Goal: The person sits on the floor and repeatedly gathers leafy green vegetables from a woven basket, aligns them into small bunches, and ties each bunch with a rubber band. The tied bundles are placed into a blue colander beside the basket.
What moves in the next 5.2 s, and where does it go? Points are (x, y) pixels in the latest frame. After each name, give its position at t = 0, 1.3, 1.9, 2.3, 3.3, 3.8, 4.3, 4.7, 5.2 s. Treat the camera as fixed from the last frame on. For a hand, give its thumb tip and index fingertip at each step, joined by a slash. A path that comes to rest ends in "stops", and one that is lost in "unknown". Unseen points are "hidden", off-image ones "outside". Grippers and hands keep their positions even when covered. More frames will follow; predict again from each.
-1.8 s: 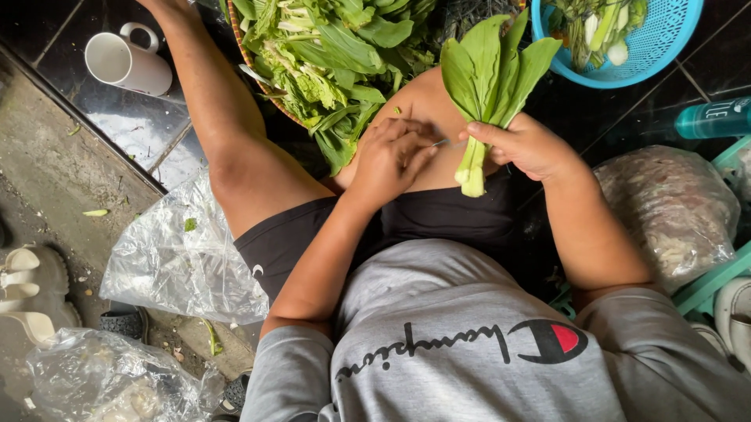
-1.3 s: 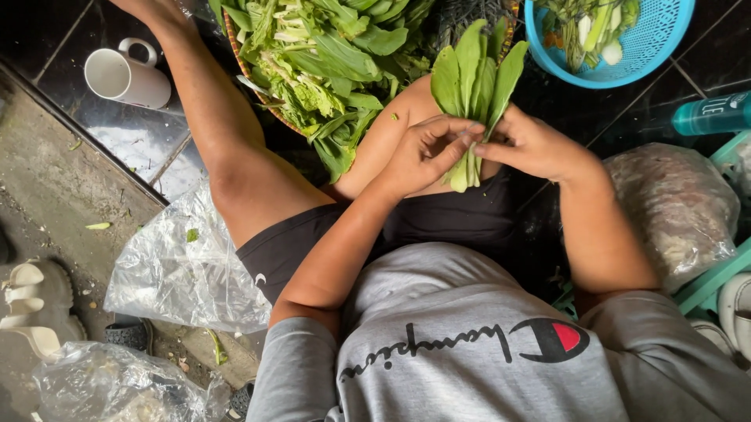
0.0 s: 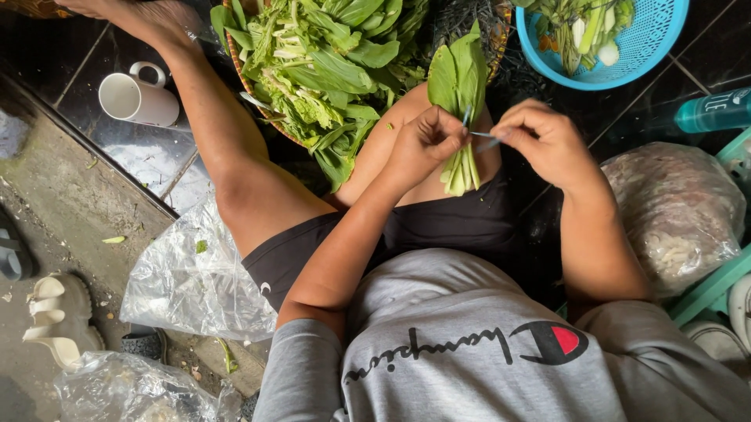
thin blue-grey tie: (479, 134) (475, 138) (481, 126) (457, 122) (436, 127) (440, 113) (466, 121) (473, 121) (469, 129)
left hand: (471, 135)/(466, 130) (461, 145)/(458, 141) (452, 143)/(452, 141) (469, 137)/(468, 134) (463, 128)/(453, 102) (464, 122)/(462, 118) (466, 138)/(443, 87) (465, 135)/(459, 112) (466, 130)/(468, 128)
right hand: (494, 130)/(493, 132) (493, 127)/(489, 126) (506, 116)/(511, 111) (458, 109)/(456, 105) (462, 125)/(461, 120) (474, 117)/(471, 113) (476, 119)/(473, 116) (478, 123)/(484, 113) (478, 129)/(471, 134)

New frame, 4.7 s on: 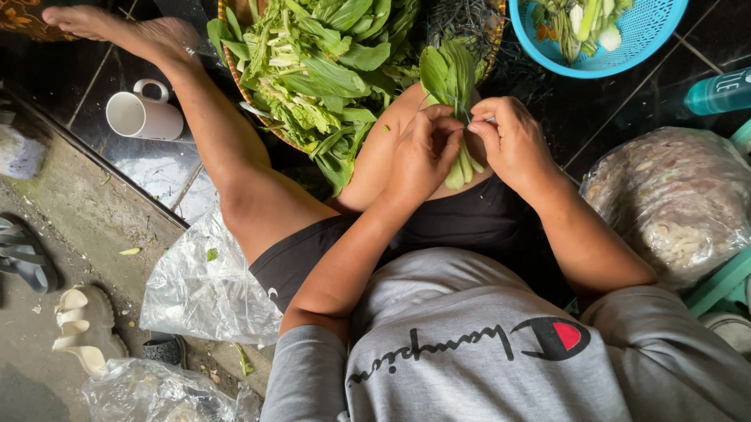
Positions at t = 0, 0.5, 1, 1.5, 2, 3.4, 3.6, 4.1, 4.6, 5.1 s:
bunch of broad-leaf bok choy: (455, 110) (455, 109) (455, 111) (454, 110) (464, 104) outside stops
bunch of narrow leafy greens: hidden hidden hidden hidden hidden hidden hidden hidden (319, 154) (286, 98)
left hand: (459, 135)/(450, 112) (458, 130)/(460, 128) (466, 137)/(448, 141) (452, 150)/(443, 149) (466, 154)/(453, 122) (280, 108)/(280, 97) (281, 109)/(282, 99) (277, 111)/(278, 103) (326, 145)/(341, 128) (296, 130)/(304, 144)
right hand: (471, 122)/(476, 111) (473, 127)/(466, 132) (471, 130)/(465, 132) (472, 122)/(477, 109) (463, 139)/(477, 120) (325, 58)/(329, 17) (329, 61)/(322, 21) (323, 51)/(312, 24) (316, 120)/(307, 126) (308, 113)/(325, 77)

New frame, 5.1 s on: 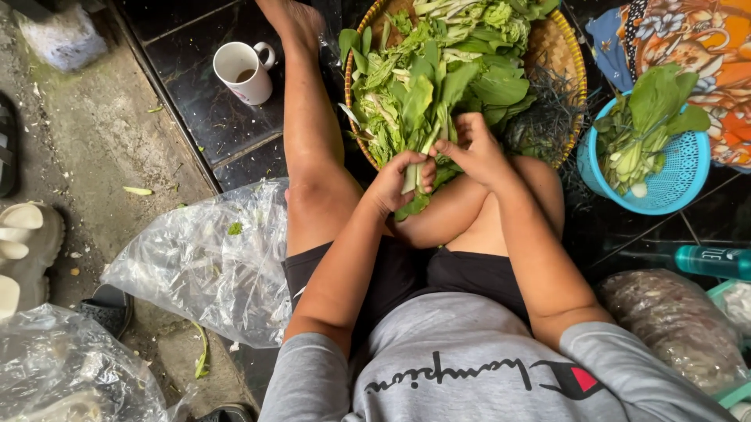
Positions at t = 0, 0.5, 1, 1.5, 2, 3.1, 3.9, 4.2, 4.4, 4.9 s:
bunch of narrow leafy greens: (425, 123) (397, 124) (418, 132) (436, 141) (428, 135) (417, 142) (418, 150) (462, 120) (449, 126) (406, 146)
left hand: (428, 152)/(427, 166) (408, 146)/(416, 143) (425, 151)/(434, 155) (433, 150)/(447, 168) (426, 157)/(425, 151) (395, 142)/(417, 150) (373, 136)/(386, 144) (376, 137)/(386, 141) (443, 150)/(435, 155) (425, 143)/(428, 154)
right hand: (433, 143)/(455, 122) (486, 112)/(473, 112) (445, 129)/(438, 142) (447, 133)/(437, 135) (442, 134)/(440, 139) (416, 162)/(422, 149) (419, 174)/(417, 158) (449, 135)/(450, 127) (436, 139)/(439, 128) (414, 182)/(420, 154)

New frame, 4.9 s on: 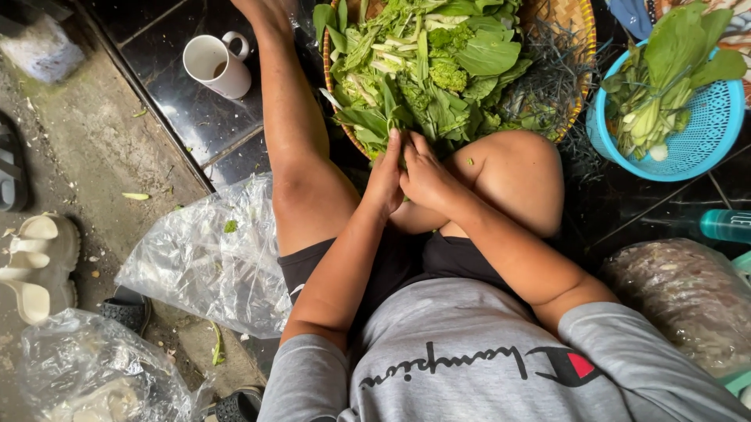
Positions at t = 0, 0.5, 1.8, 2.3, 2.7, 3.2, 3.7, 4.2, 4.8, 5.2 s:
bunch of narrow leafy greens: (387, 131) (380, 142) (392, 149) (386, 166) (388, 163) (398, 155) (399, 159) (393, 162) (498, 153) (540, 169)
thin blue-grey tie: hidden hidden (639, 11) (611, 21) (616, 17) hidden hidden hidden hidden (485, 165)
left hand: (401, 129)/(411, 137) (391, 129)/(397, 128) (406, 152)/(405, 142) (404, 167)/(403, 155) (404, 165)/(404, 155) (411, 160)/(411, 151) (413, 164)/(416, 156) (409, 164)/(411, 159) (530, 201)/(471, 140) (520, 208)/(494, 133)
right hand: (400, 167)/(405, 136) (424, 195)/(411, 158) (653, 20)/(652, 23) (626, 34)/(613, 33) (644, 23)/(622, 13) (621, 42)/(629, 17) outside (622, 52)/(657, 71) (478, 191)/(491, 189) (503, 183)/(494, 177)

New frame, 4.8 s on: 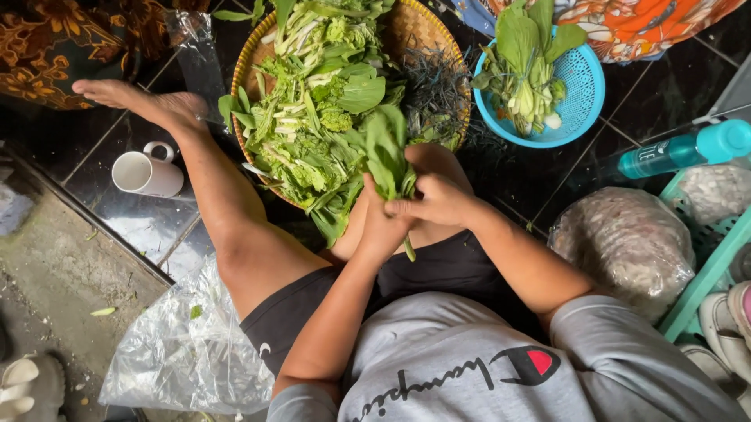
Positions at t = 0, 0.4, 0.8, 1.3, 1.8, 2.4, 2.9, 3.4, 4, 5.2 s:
bunch of narrow leafy greens: (392, 170) (422, 172) (450, 165) (452, 168) (443, 175) (440, 163) (436, 164) (439, 167) (438, 167) (432, 163)
thin blue-grey tie: hidden (377, 184) (407, 191) (409, 188) (432, 184) (455, 179) (455, 177) (451, 171) (443, 179) (440, 172)
left hand: (431, 201)/(368, 166) (424, 210)/(369, 156) (411, 203)/(362, 164) (422, 199)/(426, 188) (440, 213)/(446, 216) (447, 187)/(454, 177) (451, 190)/(450, 182) (449, 186)/(448, 183) (443, 183)/(439, 179) (443, 186)/(441, 183)
right hand: (384, 207)/(404, 202) (392, 194)/(393, 191) (439, 177)/(437, 172) (445, 182)/(438, 174) (439, 191)/(437, 177) (461, 187)/(454, 178) (460, 164)/(456, 151) (456, 161)/(457, 158) (460, 241)/(459, 185) (447, 173)/(437, 172)

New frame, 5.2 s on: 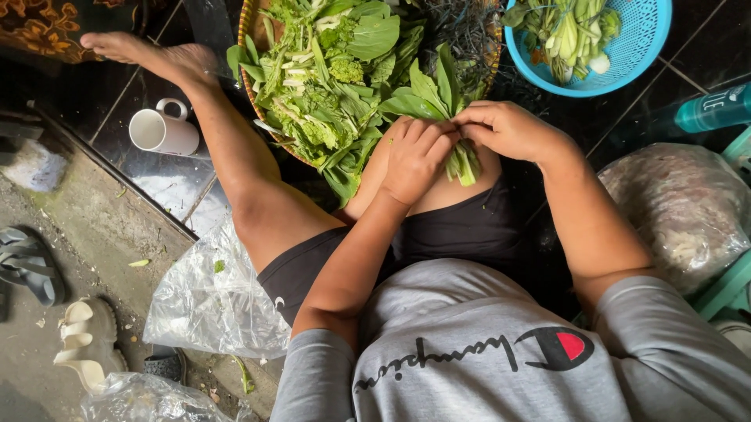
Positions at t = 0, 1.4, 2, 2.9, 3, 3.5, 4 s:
thin blue-grey tie: (454, 127) (467, 141) (450, 132) (447, 125) (458, 122) stops
left hand: (456, 143)/(454, 139) (455, 137)/(435, 142) (430, 144)/(422, 148) (455, 133)/(455, 130) (450, 128)/(454, 122) (458, 128)/(457, 120) (459, 127)/(458, 123)
right hand: (463, 128)/(452, 127) (470, 164)/(473, 165) (483, 120)/(483, 114) (443, 123)/(449, 115) (458, 95)/(463, 55) (469, 123)/(466, 122) (458, 126)/(461, 122)

